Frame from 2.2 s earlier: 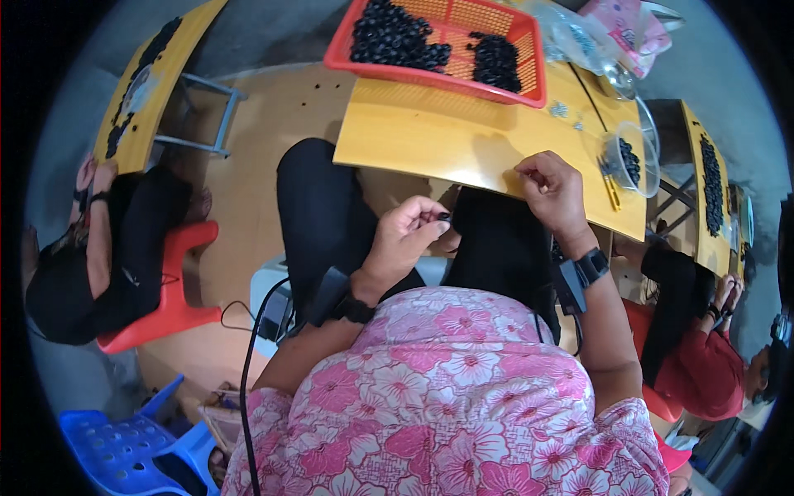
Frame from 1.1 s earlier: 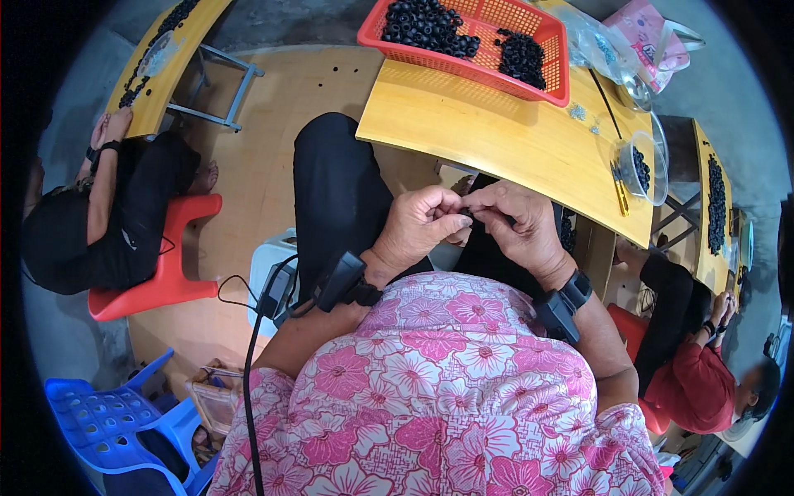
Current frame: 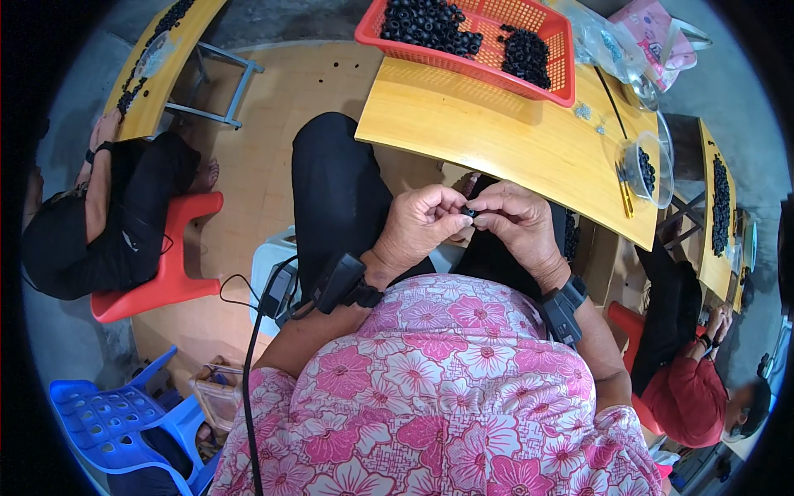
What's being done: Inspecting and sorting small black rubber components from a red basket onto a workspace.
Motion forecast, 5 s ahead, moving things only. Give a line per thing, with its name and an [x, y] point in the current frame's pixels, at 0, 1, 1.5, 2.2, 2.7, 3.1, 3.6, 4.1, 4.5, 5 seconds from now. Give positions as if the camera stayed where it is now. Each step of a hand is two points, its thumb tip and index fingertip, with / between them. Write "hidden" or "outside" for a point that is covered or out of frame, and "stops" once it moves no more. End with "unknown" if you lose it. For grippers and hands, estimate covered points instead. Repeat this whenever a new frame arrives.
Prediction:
black rubber sleeve: [468, 212] [468, 214] [471, 216] [461, 213] [481, 230] [496, 250] stops
small black insert: hidden hidden hidden [512, 75] [495, 214] [506, 235] [521, 233] [515, 246] [510, 248] [507, 252]
left hand: [465, 217]/[464, 207] [466, 225]/[467, 210] [466, 228]/[468, 213] [456, 224]/[458, 210] [476, 242]/[480, 221] [490, 260]/[495, 240] [492, 264]/[496, 245] [490, 263]/[490, 246] [493, 265]/[491, 249] [486, 263]/[487, 248]
right hand: [480, 220]/[473, 206] [505, 64]/[498, 61] [493, 74]/[485, 74] [518, 80]/[513, 77] [501, 219]/[494, 205] [505, 252]/[503, 231] [524, 241]/[517, 224] [522, 253]/[512, 237] [517, 252]/[507, 238] [513, 256]/[505, 243]

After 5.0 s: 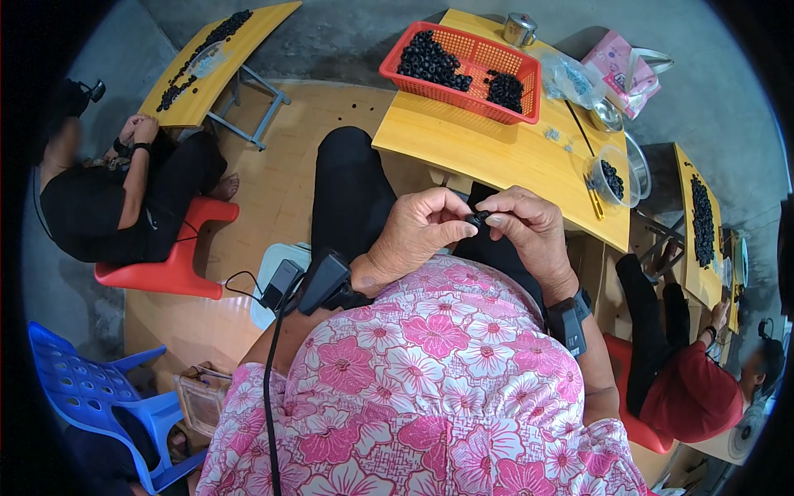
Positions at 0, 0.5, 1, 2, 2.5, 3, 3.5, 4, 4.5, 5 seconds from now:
left hand: [468, 231]/[469, 219] [468, 231]/[469, 221] [469, 230]/[469, 223] [467, 226]/[464, 216] [463, 227]/[465, 214] [463, 227]/[464, 217] [461, 226]/[463, 217] [476, 233]/[482, 205] stops
right hand: [488, 219]/[481, 208] [486, 222]/[478, 211] [484, 223]/[476, 209] [488, 213]/[474, 216] [485, 215]/[461, 216] [486, 215]/[464, 222] [483, 214]/[464, 220] [472, 227]/[462, 222] stops

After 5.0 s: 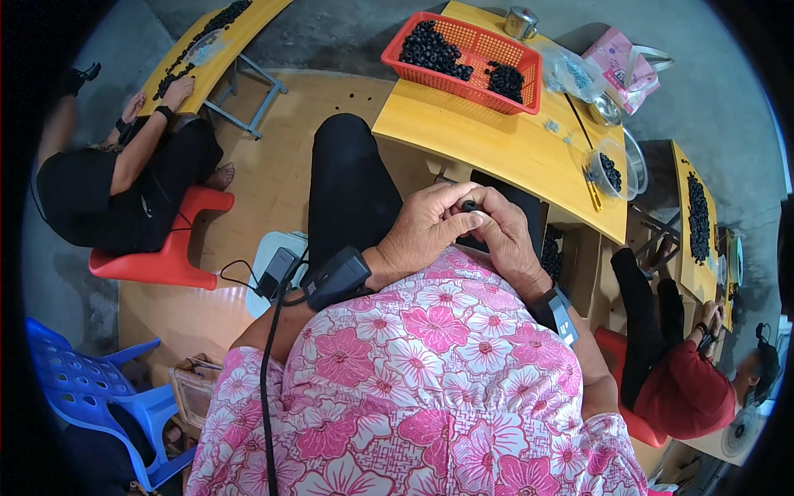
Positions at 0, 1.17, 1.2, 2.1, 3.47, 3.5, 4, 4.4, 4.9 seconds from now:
left hand: [479, 220]/[481, 189] [467, 207]/[469, 199] [467, 207]/[469, 199] [464, 207]/[467, 200] [467, 213]/[474, 198] [467, 213]/[474, 195] [476, 219]/[479, 191] [475, 218]/[477, 188] [479, 227]/[482, 188]
right hand: [474, 213]/[465, 209] [482, 202]/[477, 193] [481, 202]/[476, 194] [480, 202]/[473, 193] [487, 201]/[461, 199] [486, 201]/[461, 199] [475, 212]/[467, 207] [474, 212]/[466, 207] [478, 217]/[472, 203]

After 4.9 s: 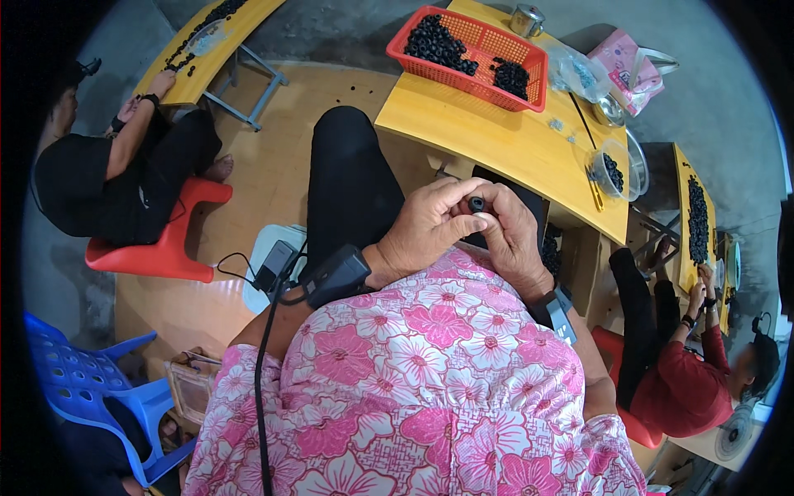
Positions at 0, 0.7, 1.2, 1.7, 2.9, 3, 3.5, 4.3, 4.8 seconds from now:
left hand: [484, 222]/[487, 184] [469, 206]/[472, 194] [471, 205]/[471, 200] [470, 206]/[469, 201] [467, 204]/[469, 198] [467, 204]/[470, 197] [468, 208]/[471, 196] [466, 211]/[471, 196] [482, 214]/[484, 189]
right hand: [482, 213]/[476, 198] [495, 197]/[471, 201] [483, 200]/[477, 192] [485, 200]/[478, 192] [486, 200]/[478, 191] [486, 199]/[478, 189] [486, 199]/[475, 191] [488, 201]/[462, 197] [477, 211]/[464, 206]

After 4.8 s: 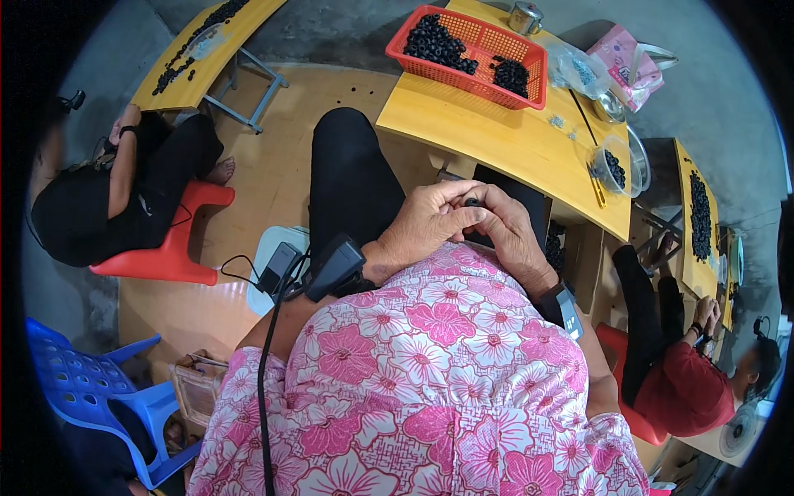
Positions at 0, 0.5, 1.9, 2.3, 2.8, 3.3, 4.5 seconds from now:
left hand: [483, 213]/[485, 188] [483, 212]/[485, 184] [459, 211]/[468, 197] [456, 192]/[468, 178] [448, 178]/[463, 164] stops
right hand: [479, 210]/[466, 206] [479, 209]/[470, 201] [626, 170]/[634, 169] [551, 109]/[550, 102] [480, 88]/[474, 84] [481, 97]/[472, 91] [476, 94]/[471, 93]

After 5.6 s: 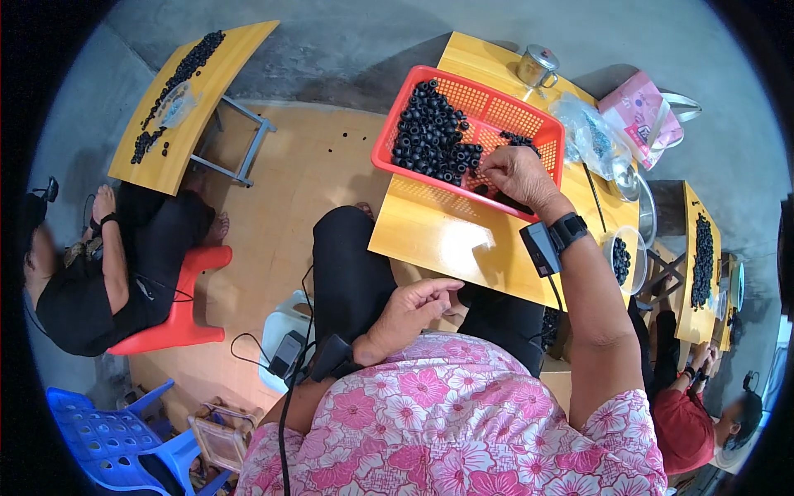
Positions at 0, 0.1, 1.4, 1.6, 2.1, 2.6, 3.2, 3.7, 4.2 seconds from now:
black rubber sleeve: hidden hidden [489, 281] [477, 300] [466, 303] [453, 295] [458, 302] stops
right hand: [492, 176]/[484, 173] [491, 179]/[483, 173] [504, 280]/[482, 273] [494, 296]/[471, 291] [476, 296]/[464, 304] [490, 278]/[486, 284] [572, 242]/[578, 232] [573, 247]/[578, 240] [574, 246]/[575, 241]

